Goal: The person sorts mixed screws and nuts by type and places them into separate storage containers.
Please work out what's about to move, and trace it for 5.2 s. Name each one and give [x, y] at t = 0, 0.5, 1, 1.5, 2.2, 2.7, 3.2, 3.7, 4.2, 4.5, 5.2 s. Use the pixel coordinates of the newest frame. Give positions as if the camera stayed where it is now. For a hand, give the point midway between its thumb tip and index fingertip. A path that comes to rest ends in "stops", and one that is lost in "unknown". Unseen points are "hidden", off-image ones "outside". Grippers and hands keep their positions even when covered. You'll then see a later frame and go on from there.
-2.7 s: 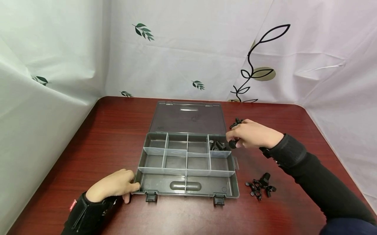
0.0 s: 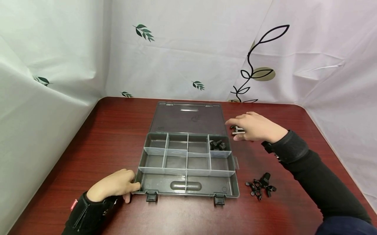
right hand: [233, 133] [241, 135] [247, 138] [250, 139] [251, 140] [250, 140] [249, 139] [249, 140] [250, 142] stops

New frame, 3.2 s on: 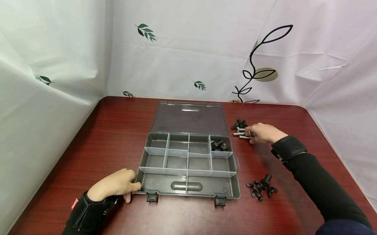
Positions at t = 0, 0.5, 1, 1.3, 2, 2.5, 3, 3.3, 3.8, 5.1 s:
long silver hex bolt: [247, 138] [247, 139] [248, 142] [248, 142] [248, 140] [249, 136] [244, 135] [240, 134] [230, 134] [210, 133]
right hand: [251, 140] [251, 141] [252, 143] [251, 144] [254, 142] [255, 139] [250, 137] [245, 135] [237, 136] [217, 136]

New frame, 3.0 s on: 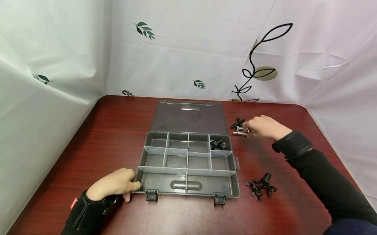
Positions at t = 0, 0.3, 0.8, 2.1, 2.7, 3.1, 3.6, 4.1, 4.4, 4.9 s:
long silver hex bolt: [244, 134] [239, 133] [230, 133] [209, 133] [199, 136] [197, 136] [198, 144] stops
right hand: [250, 136] [245, 134] [237, 135] [216, 135] [205, 137] [203, 138] [200, 134] [207, 130] [216, 128] [229, 126]

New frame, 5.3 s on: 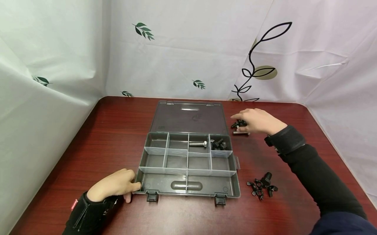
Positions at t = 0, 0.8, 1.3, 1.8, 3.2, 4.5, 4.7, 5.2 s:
right hand: [237, 124] [246, 126] [246, 132] [247, 134] [246, 138] [250, 132] [249, 132] [246, 131]

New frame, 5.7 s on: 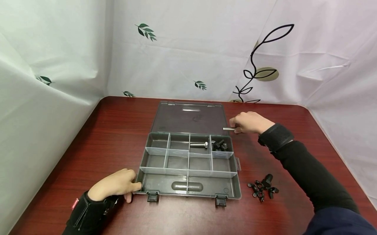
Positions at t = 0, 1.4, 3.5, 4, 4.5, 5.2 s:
long silver hex bolt: [230, 129] [213, 131] hidden [199, 151] stops
right hand: [238, 132] [221, 133] unknown

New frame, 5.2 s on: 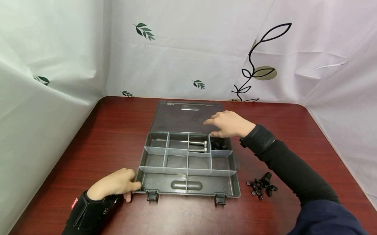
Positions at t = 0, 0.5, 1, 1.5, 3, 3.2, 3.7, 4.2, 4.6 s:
right hand: [209, 131] [217, 127] [228, 123] [239, 122] [245, 129] stops

